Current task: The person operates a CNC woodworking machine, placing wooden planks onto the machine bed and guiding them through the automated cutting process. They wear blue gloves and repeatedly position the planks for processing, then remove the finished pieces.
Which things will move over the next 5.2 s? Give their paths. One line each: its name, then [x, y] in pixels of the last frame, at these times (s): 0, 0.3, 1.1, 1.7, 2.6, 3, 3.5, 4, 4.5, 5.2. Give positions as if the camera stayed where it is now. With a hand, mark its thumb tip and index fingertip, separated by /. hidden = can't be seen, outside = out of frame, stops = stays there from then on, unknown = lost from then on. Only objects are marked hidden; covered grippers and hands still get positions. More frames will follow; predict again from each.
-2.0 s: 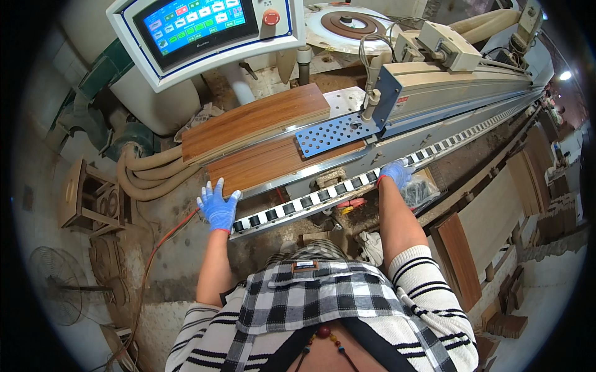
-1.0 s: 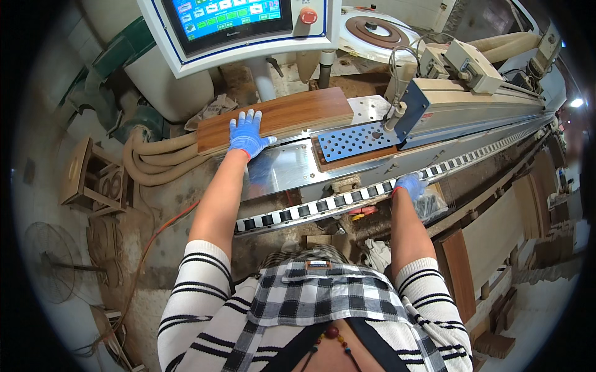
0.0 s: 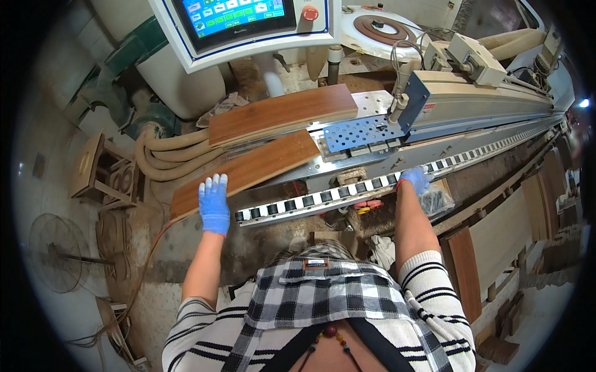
brown wood-grain plank: [246, 171] [276, 173] [290, 155] [292, 154] [297, 154] [314, 150] [348, 147] [383, 143] [383, 143] hidden
brown wood-grain plank: [282, 112] [282, 112] [282, 112] [282, 112] [282, 112] [282, 112] [282, 112] [283, 111] [275, 123] [279, 175]
left hand: [219, 194]/[223, 175] [267, 195]/[264, 173] [252, 181]/[234, 162] [244, 184]/[225, 167] [238, 185]/[228, 168] [260, 180]/[249, 164] [303, 167]/[293, 153] [276, 134]/[264, 110] [245, 147]/[247, 131] [257, 195]/[259, 177]

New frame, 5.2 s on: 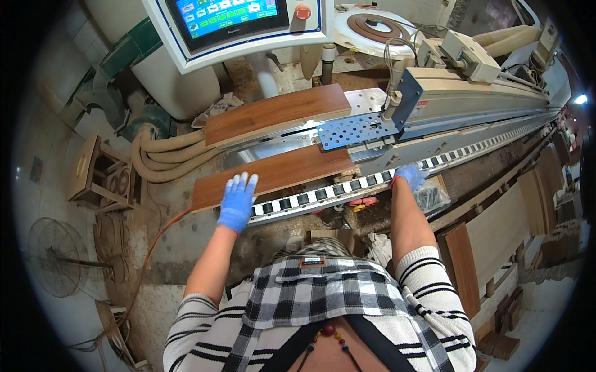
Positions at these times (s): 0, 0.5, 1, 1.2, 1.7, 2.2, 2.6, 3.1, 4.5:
brown wood-grain plank: [274, 174] [287, 154] [289, 153] [288, 154] [289, 155] [292, 156] [308, 151] [345, 147] hidden
left hand: [252, 195]/[254, 176] [279, 173]/[274, 155] [235, 187]/[220, 172] [235, 187]/[220, 172] [234, 186]/[220, 172] [232, 185]/[221, 170] [254, 179]/[243, 164] [298, 164]/[288, 150] [263, 136]/[261, 124]

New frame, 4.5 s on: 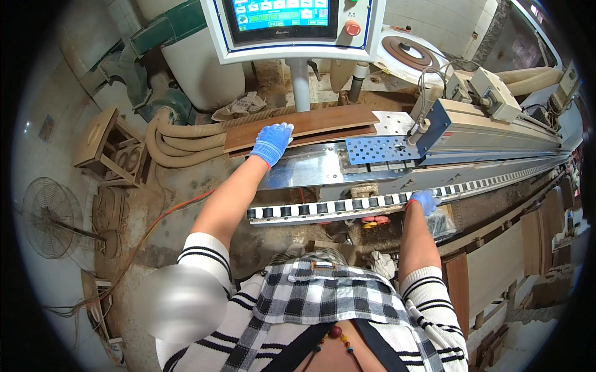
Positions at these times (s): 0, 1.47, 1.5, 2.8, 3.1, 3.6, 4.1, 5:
brown wood-grain plank: [302, 123] [314, 162] [315, 161] [341, 163] [359, 160] [395, 163] [395, 163] hidden
brown wood-grain plank: [307, 139] [307, 139] [307, 139] [307, 139] [307, 139] [305, 129] [271, 153] [313, 161]
left hand: [289, 141]/[289, 128] [276, 182]/[268, 167] [268, 183]/[258, 167] [279, 181]/[274, 169] [308, 178]/[304, 166] [282, 149]/[289, 129] [241, 174]/[249, 156] [298, 179]/[297, 162]

